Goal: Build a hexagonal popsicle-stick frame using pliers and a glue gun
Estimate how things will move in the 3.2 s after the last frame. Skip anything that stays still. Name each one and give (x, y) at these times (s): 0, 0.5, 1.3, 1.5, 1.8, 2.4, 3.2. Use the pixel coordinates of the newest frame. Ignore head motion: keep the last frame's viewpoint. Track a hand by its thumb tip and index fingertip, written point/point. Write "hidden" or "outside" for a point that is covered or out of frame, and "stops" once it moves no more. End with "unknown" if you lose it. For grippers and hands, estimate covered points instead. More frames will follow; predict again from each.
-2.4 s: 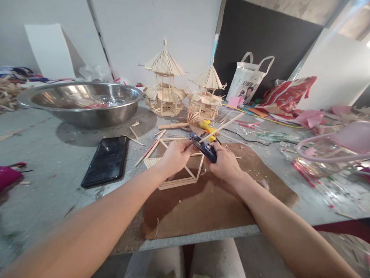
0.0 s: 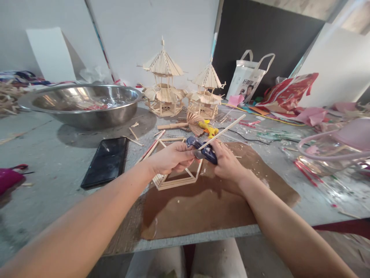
blue-handled cutting pliers: (204, 151) (203, 152) (205, 153) (205, 151) (204, 148) (235, 135) (244, 149)
long thin wooden stick: (221, 132) (221, 134) (222, 131) (221, 128) (219, 127) (211, 133) (208, 133)
left hand: (201, 156)/(197, 163) (199, 155)/(194, 164) (197, 154)/(195, 164) (198, 152)/(196, 160) (200, 149)/(199, 154) (196, 147)/(193, 156) (190, 154)/(189, 155)
right hand: (211, 162)/(203, 143) (210, 163)/(203, 147) (209, 163)/(204, 149) (210, 162)/(205, 148) (211, 159)/(204, 143) (230, 142)/(240, 132) (204, 151)/(200, 144)

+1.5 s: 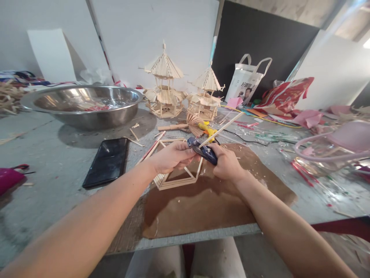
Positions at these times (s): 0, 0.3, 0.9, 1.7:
blue-handled cutting pliers: (205, 151) (204, 148) (234, 137) (242, 150)
long thin wooden stick: (220, 130) (219, 128) (211, 134) (208, 134)
left hand: (199, 152)/(196, 161) (201, 149)/(199, 154) (196, 148)/(193, 156) (190, 155)/(189, 156)
right hand: (210, 162)/(205, 149) (210, 160)/(204, 144) (229, 143)/(239, 134) (204, 151)/(200, 145)

